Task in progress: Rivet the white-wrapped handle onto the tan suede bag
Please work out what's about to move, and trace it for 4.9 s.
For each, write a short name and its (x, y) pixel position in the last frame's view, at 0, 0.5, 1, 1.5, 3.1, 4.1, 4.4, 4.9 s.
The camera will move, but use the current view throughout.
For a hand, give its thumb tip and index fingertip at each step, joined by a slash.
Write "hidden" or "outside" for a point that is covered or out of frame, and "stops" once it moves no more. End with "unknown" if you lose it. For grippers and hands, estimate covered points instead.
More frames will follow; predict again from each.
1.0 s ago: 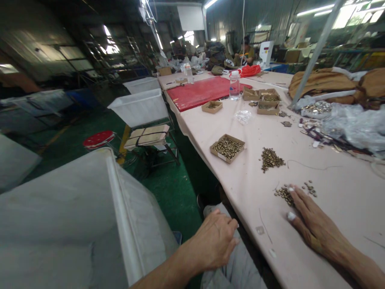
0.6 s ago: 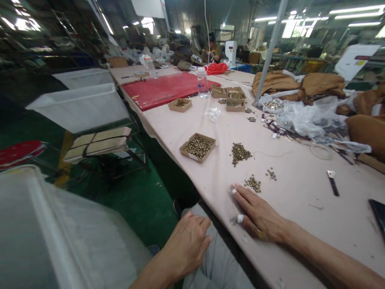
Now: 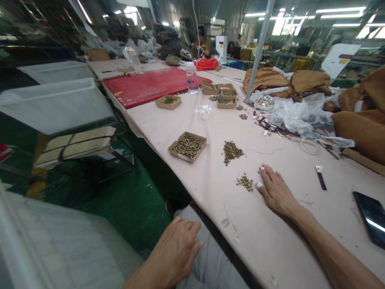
right hand: (260, 186)/(261, 169) (273, 177)/(268, 169) (262, 170)/(260, 173) (264, 170)/(263, 176) (265, 177)/(259, 177) (263, 191)/(256, 194) (263, 192)/(255, 194) (257, 194)/(258, 198)

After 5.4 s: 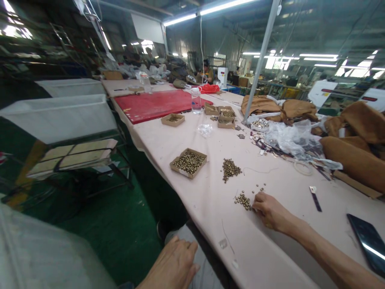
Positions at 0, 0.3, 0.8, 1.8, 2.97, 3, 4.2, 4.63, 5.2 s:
left hand: (191, 264)/(197, 256) (194, 275)/(194, 268) (197, 283)/(193, 277) (195, 268)/(194, 265) stops
right hand: (261, 212)/(260, 217) (260, 215)/(259, 220) (261, 216)/(260, 216) (272, 195)/(267, 187) (265, 202)/(261, 189) (265, 202)/(261, 188) (264, 217)/(259, 200) (255, 205)/(247, 192) (261, 212)/(254, 197)

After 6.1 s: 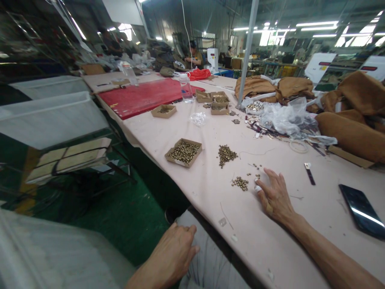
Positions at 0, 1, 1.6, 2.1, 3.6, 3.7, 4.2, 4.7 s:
right hand: (261, 190)/(257, 183) (258, 194)/(250, 183) (257, 194)/(250, 182) (252, 184)/(247, 171) (257, 197)/(254, 187) (254, 202)/(250, 193) (250, 205)/(244, 195) (250, 202)/(245, 191)

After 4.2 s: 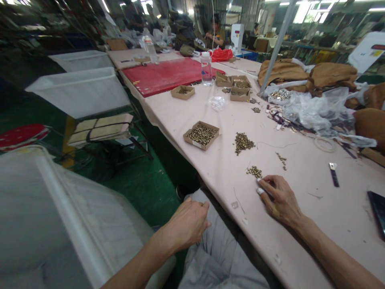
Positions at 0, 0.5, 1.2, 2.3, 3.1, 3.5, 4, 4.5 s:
right hand: (263, 192)/(258, 181) (263, 189)/(259, 178) (263, 187)/(261, 172) (263, 183)/(263, 169) (261, 184)/(260, 170) (263, 185)/(263, 170) stops

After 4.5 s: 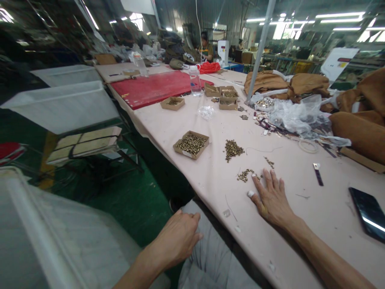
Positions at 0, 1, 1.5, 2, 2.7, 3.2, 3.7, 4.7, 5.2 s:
right hand: (254, 193)/(255, 177) (261, 185)/(264, 172) (254, 190)/(249, 178) (249, 187)/(246, 175) (247, 184)/(246, 171) (246, 184)/(246, 169) (249, 183)/(250, 169) (249, 191)/(244, 181) (245, 190)/(241, 179)

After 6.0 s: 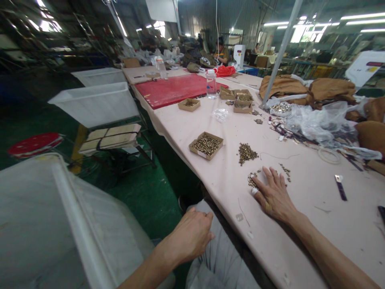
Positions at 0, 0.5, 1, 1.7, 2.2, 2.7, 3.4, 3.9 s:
right hand: (257, 191)/(254, 179) (259, 188)/(257, 175) (260, 186)/(258, 173) (262, 180)/(261, 168) (265, 206)/(257, 195) (263, 204)/(256, 192) (262, 198)/(258, 184) (258, 191)/(254, 177)

